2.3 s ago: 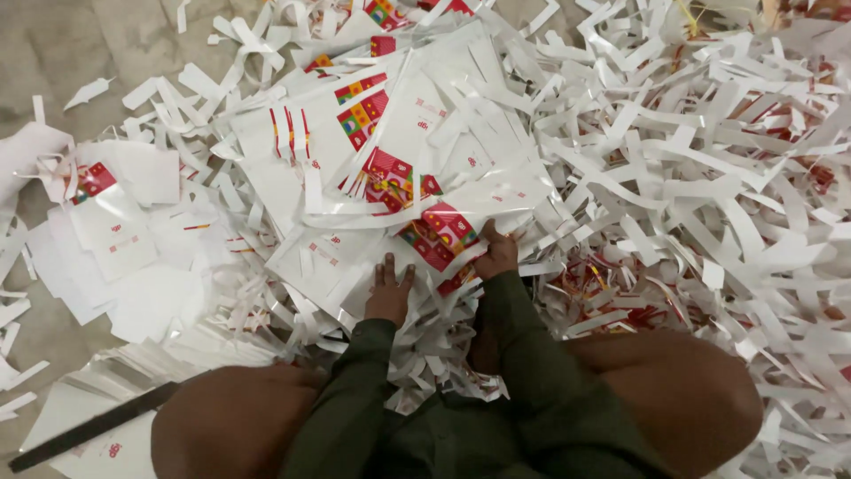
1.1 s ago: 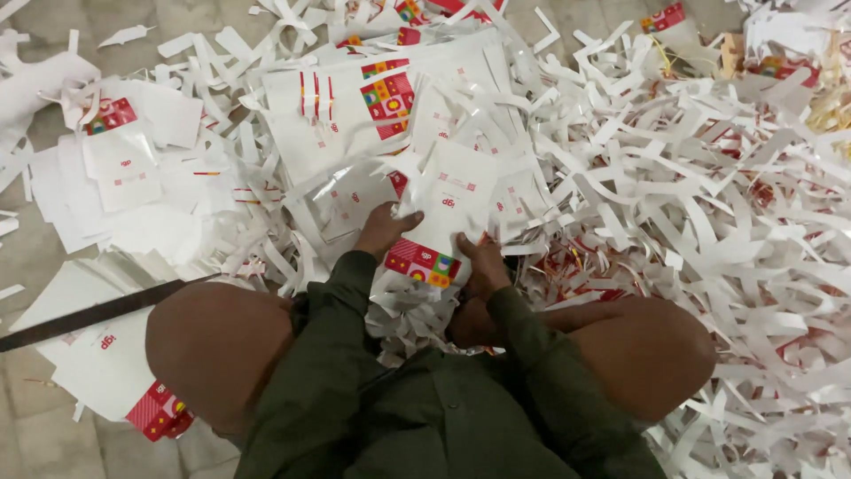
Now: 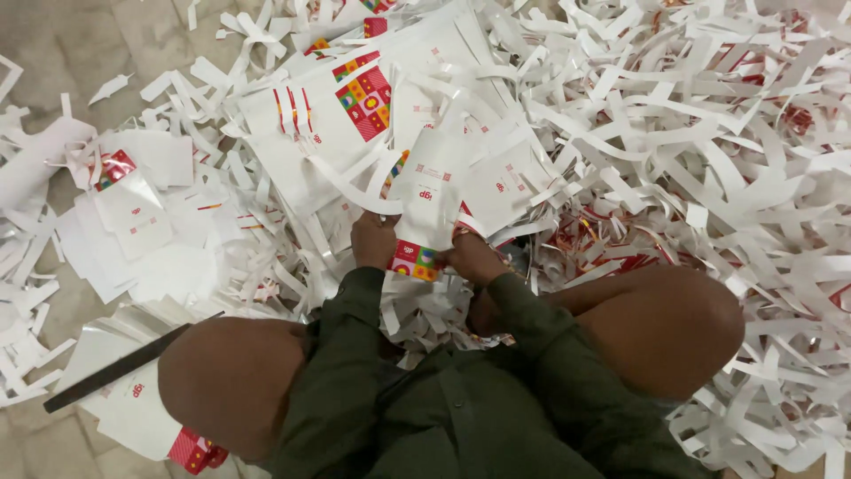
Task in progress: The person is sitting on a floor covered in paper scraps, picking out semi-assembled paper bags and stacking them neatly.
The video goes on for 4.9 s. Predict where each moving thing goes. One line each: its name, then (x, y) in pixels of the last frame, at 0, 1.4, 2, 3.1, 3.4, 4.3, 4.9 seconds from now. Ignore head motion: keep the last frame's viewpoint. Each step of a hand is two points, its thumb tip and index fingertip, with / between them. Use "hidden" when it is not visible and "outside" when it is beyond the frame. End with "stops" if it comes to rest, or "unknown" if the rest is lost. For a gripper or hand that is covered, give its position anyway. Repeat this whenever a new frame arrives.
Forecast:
bunch of white paper bags with colourful band: (428, 205) (424, 232) (414, 228) (431, 192) (436, 194) (394, 141) (391, 139)
left hand: (397, 211)/(388, 210) (389, 234)/(381, 224) (388, 237)/(380, 224) (325, 211)/(307, 199) (391, 216)/(393, 221) (357, 241)/(360, 242) (359, 253)/(358, 246)
right hand: (435, 259)/(444, 256) (474, 229)/(466, 227) (452, 233)/(471, 242) (446, 208)/(445, 193) (452, 207)/(451, 192) (410, 145)/(415, 139) (403, 137)/(407, 129)

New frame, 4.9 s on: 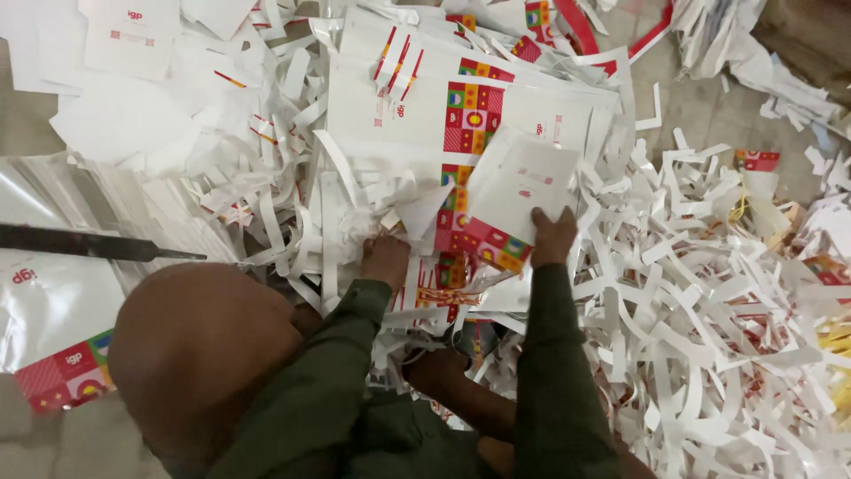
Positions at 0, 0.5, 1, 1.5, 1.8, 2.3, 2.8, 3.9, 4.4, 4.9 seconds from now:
bunch of white paper bags with colourful band: (519, 197) (742, 365) (661, 360) (547, 286) (501, 283) (495, 285) (498, 265) outside (89, 250) (89, 250)
left hand: (397, 264)/(399, 255) (389, 256)/(392, 250) (495, 313)/(491, 295) (529, 320)/(537, 287) (486, 298)/(491, 283) (472, 287)/(483, 272) (472, 280)/(476, 258) outside outside (402, 332)/(422, 319)
right hand: (533, 209)/(539, 202) (781, 379)/(797, 364) (712, 410)/(717, 384) (548, 336)/(552, 318) (503, 314)/(516, 297) (501, 309)/(512, 296) (501, 294)/(501, 297) (515, 336)/(514, 314) (418, 342)/(432, 299) (439, 350)/(438, 328)

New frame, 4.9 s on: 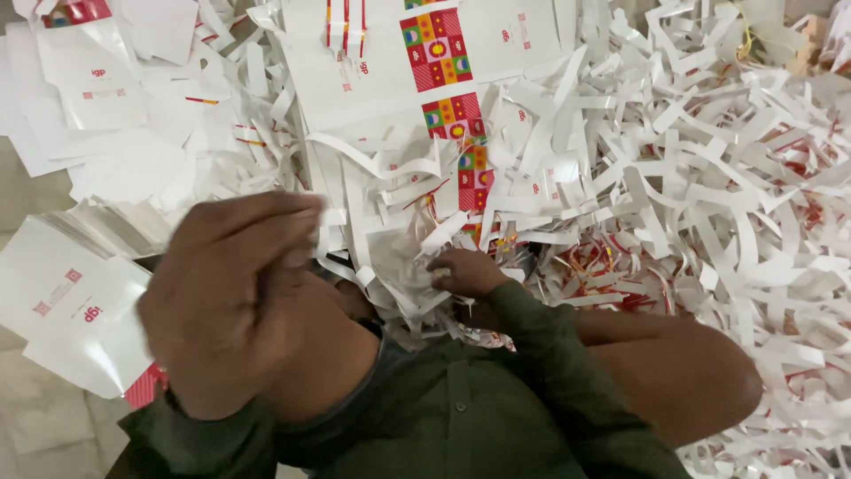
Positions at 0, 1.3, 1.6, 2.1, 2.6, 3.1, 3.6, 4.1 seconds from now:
bunch of white paper bags with colourful band: (459, 140) (465, 129) (497, 135) (493, 140) (515, 133) (493, 116) (503, 119) (486, 116)
left hand: (286, 233)/(287, 212) (406, 169)/(404, 162) (406, 173)/(404, 163) (404, 183)/(403, 174) (401, 182)/(403, 177) (405, 181)/(413, 172) (383, 171)/(395, 153) (211, 152)/(190, 136)
right hand: (439, 282)/(432, 263) (471, 163)/(472, 143) (546, 193)/(560, 176) (495, 210)/(499, 196) (518, 205)/(513, 192) (432, 164)/(430, 119) (457, 168)/(455, 159) (733, 146)/(741, 132)

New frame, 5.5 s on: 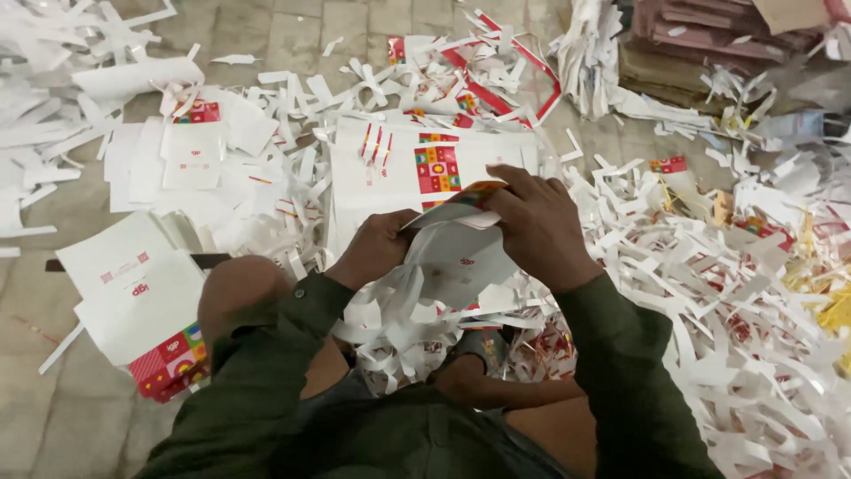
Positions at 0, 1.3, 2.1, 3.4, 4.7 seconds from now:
bunch of white paper bags with colourful band: (459, 239) (507, 260) (611, 267) (489, 263) (439, 280)
left hand: (420, 236)/(429, 225) (439, 249)/(440, 222) (447, 229)/(439, 197) (437, 256)/(405, 210) (416, 268)/(418, 264)
right hand: (501, 218)/(488, 207) (553, 267)/(545, 255) (656, 269)/(653, 269) (522, 256)/(527, 232) (474, 290)/(470, 275)

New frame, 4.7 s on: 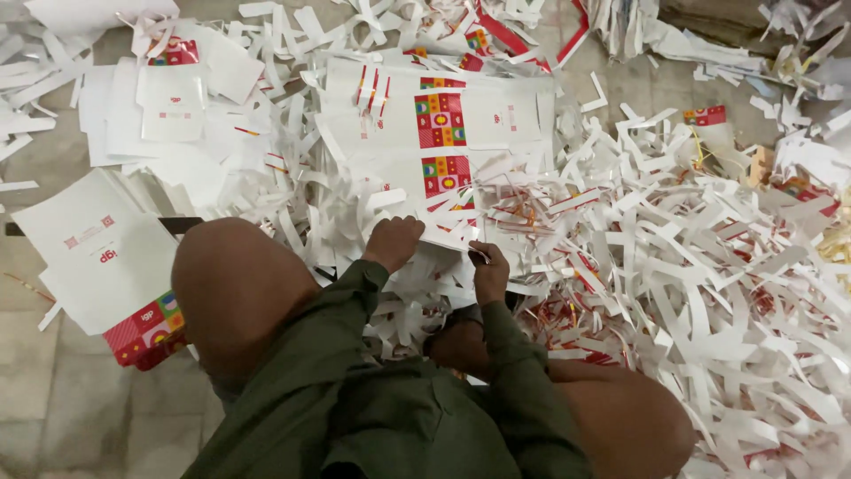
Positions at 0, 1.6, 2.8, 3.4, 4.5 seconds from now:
bunch of white paper bags with colourful band: (439, 246) (219, 216) (129, 279) stops
clump of white and red paper scraps: hidden hidden (445, 269) (551, 258) (500, 135)
left hand: (412, 238)/(414, 233) (199, 244)/(171, 216) (40, 374)/(51, 356) (68, 349)/(93, 332) (381, 86)/(392, 66)

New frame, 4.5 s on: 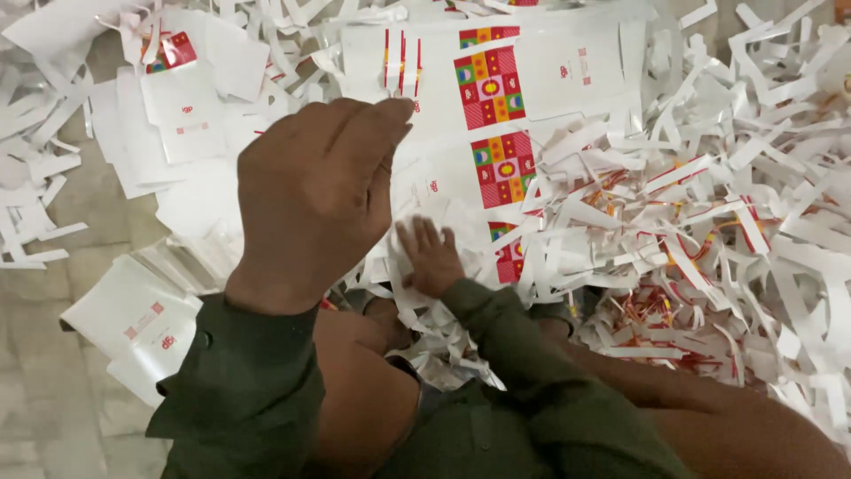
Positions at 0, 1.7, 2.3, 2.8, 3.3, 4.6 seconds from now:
clump of white and red paper scraps: (585, 206) (624, 183) (587, 213) (754, 206) hidden hidden
right hand: (404, 282)/(405, 220) (535, 219)/(528, 183) (528, 234)/(525, 230) outside (532, 289)/(536, 282) (432, 276)/(425, 285)

